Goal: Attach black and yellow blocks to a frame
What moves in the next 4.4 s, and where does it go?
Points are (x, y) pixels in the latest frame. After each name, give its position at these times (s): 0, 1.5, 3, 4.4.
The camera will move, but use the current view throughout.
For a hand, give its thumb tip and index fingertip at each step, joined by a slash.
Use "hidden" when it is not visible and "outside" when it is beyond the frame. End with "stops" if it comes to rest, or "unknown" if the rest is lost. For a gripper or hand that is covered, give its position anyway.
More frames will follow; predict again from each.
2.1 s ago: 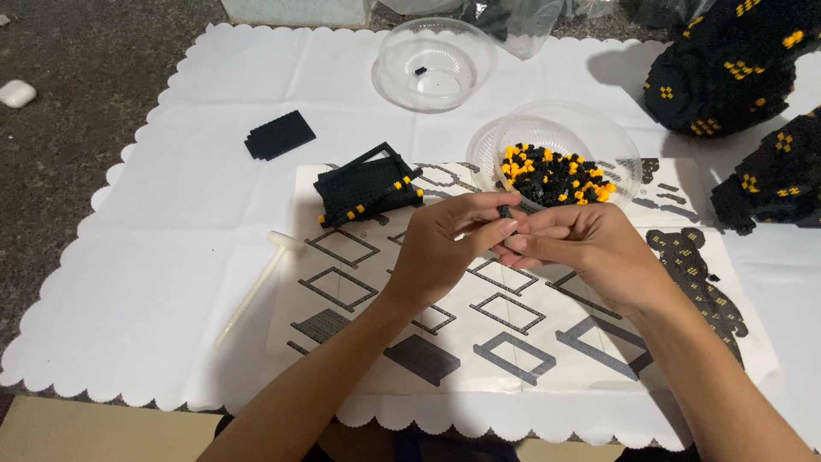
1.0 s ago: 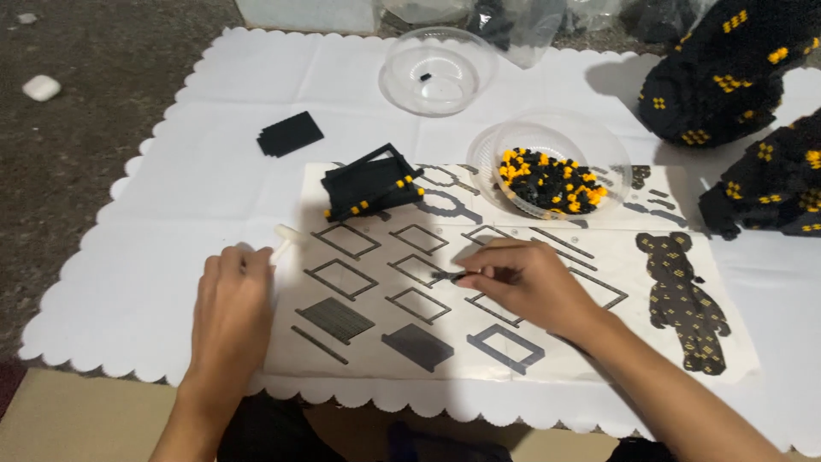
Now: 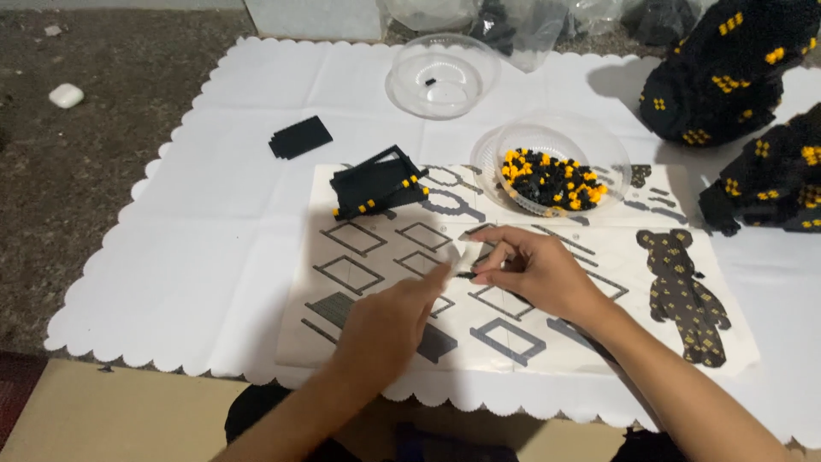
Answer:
black block strip: (464, 275) (458, 273) (458, 271) (481, 215)
small white mallet: (450, 271) (447, 271) (446, 275) (321, 258)
left hand: (431, 298)/(446, 257) (427, 297)/(447, 254) (427, 296)/(436, 273) (485, 203)/(491, 184)
right hand: (476, 280)/(467, 241) (475, 277)/(465, 244) (477, 278)/(468, 249) (487, 249)/(498, 204)

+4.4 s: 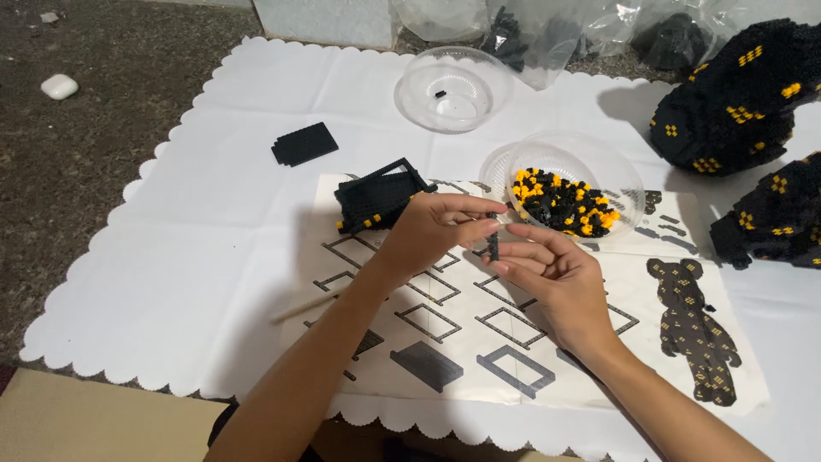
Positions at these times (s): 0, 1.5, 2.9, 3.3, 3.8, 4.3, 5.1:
black block strip: (493, 237) (494, 219) (536, 256) (533, 255) (534, 266) (535, 269) (506, 211)
clear bowl of black and yellow blocks: (571, 186) (571, 186) (576, 194) (577, 193) (584, 200) (585, 200) (579, 201)
left hand: (498, 226)/(504, 206) (488, 225)/(491, 212) (534, 264)/(528, 254) (530, 265)/(526, 256) (528, 273)/(524, 265) (530, 276)/(527, 266) (508, 224)/(515, 211)
right hand: (497, 272)/(509, 226) (540, 234)/(545, 217) (588, 202)/(601, 204) (615, 185)/(617, 176) (607, 215)/(602, 198) (607, 210)/(601, 197) (592, 211)/(594, 208)

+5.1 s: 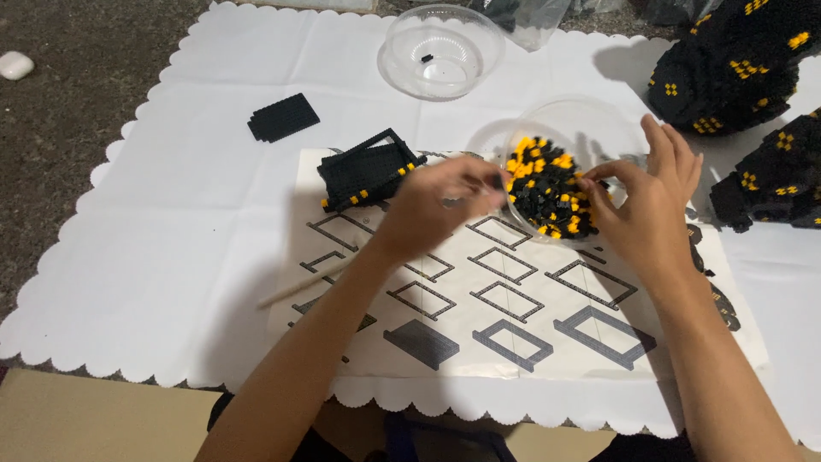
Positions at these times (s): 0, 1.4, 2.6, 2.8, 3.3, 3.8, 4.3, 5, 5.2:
right hand: (586, 181)/(588, 177) (510, 248)/(509, 230) (513, 239)/(527, 212) stops

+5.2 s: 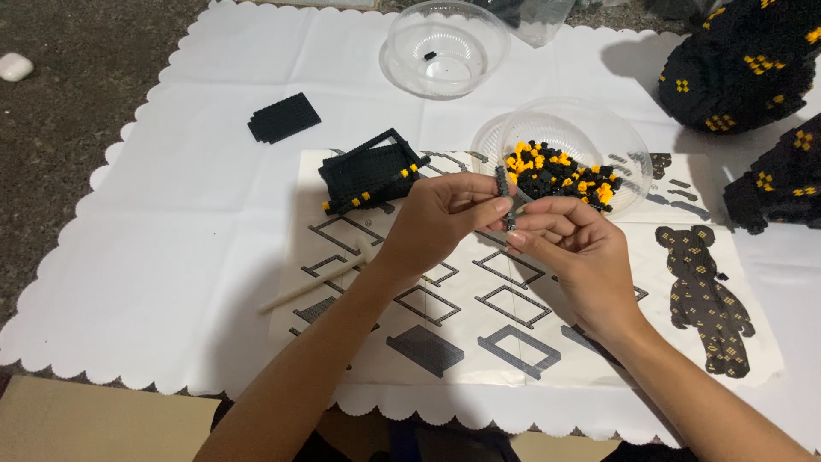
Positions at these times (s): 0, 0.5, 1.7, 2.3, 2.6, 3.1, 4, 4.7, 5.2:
black block strip: (504, 191) (509, 198) (439, 282) (451, 280) (443, 280) (451, 279) (446, 265) (454, 265) (462, 233)
small white mallet: (317, 282) (317, 282) (416, 263) (432, 281) (402, 277) (437, 273) (448, 275) (433, 252) (379, 263)
left hand: (506, 205)/(509, 194) (506, 214)/(505, 199) (408, 276)/(419, 242) (401, 310)/(428, 274) (386, 305)/(402, 281) (416, 304)/(433, 272) (425, 303)/(444, 276) (424, 279)/(432, 252) (429, 257)/(421, 234)
right hand: (511, 240)/(525, 210) (508, 236)/(525, 210) (475, 289)/(464, 257) (471, 289)/(469, 258) (472, 288)/(469, 260) (476, 287)/(473, 261) (481, 287)/(477, 246) (485, 283)/(475, 245) (491, 269)/(494, 230)

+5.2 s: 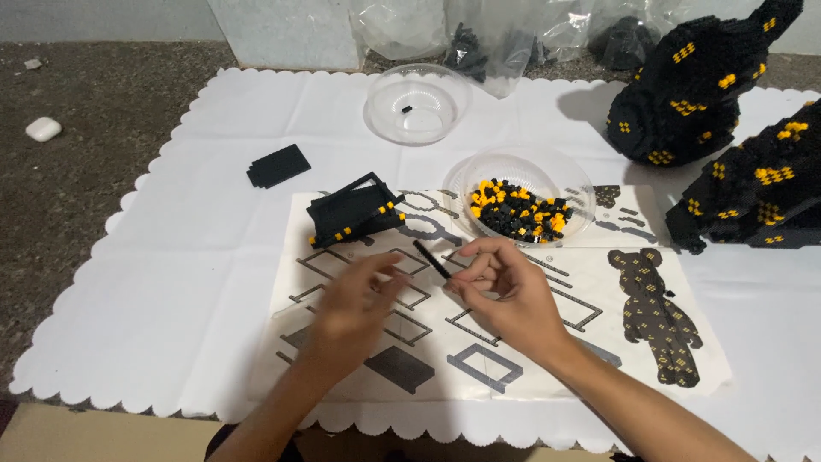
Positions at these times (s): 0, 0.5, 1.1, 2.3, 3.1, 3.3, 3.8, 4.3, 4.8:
black block strip: (432, 259) (456, 204) (465, 222) (469, 231) (443, 199) (430, 190) (443, 201) (426, 184) (436, 189)
small white mallet: (362, 287) (317, 298) stops
clear bowl of black and yellow blocks: (526, 198) (511, 203) (529, 199) (532, 199) (499, 180) stops
small black block: hidden hidden hidden hidden (548, 202) (516, 251) (505, 247) (485, 268) (497, 239)
left hand: (402, 280)/(397, 261) (472, 210)/(476, 215) (473, 229)/(464, 237) (478, 236)/(476, 236) (462, 204)/(470, 218) (449, 194)/(453, 207) (460, 199)/(474, 205) (443, 182)/(453, 193) (452, 195)/(458, 192)
right hand: (458, 290)/(459, 256) (548, 195)/(573, 178) (582, 179)/(596, 170) (518, 251)/(508, 234) (563, 219)/(548, 189) (527, 256)/(508, 238) (514, 256)/(505, 240) (488, 280)/(479, 264) (501, 246)/(496, 226)

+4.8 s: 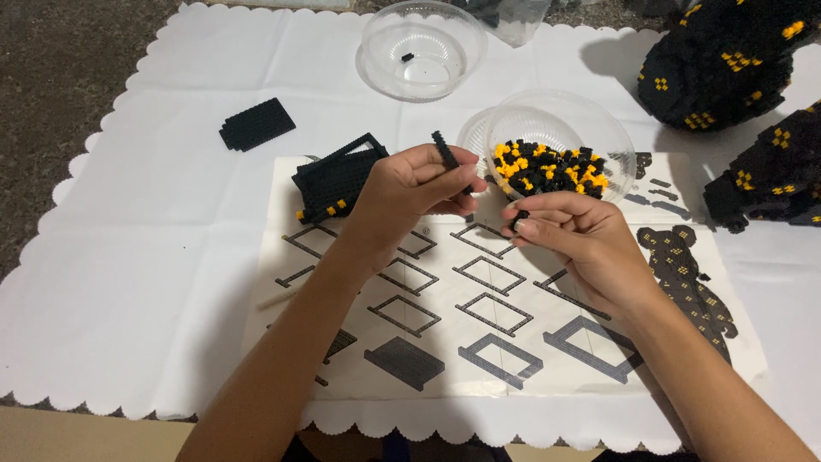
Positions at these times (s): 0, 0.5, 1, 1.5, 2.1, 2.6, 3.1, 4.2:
black block strip: (452, 162) (460, 170) (462, 179) (475, 189) (481, 199) stops
small black block: (518, 221) (511, 226) (502, 225) (500, 223) (500, 228) (498, 229) (498, 230) hidden
left hand: (474, 170)/(478, 165) (481, 182)/(484, 179) (486, 199)/(480, 171) (497, 213)/(491, 191) (503, 220)/(496, 198) (504, 223)/(498, 203) (498, 219)/(490, 200) (487, 230)/(483, 214)
right hand: (524, 229)/(518, 205) (514, 240)/(510, 213) (513, 234)/(506, 207) (510, 232)/(505, 206) (508, 235)/(505, 211) (507, 236)/(504, 212) (500, 245)/(503, 210) (504, 229)/(503, 207)

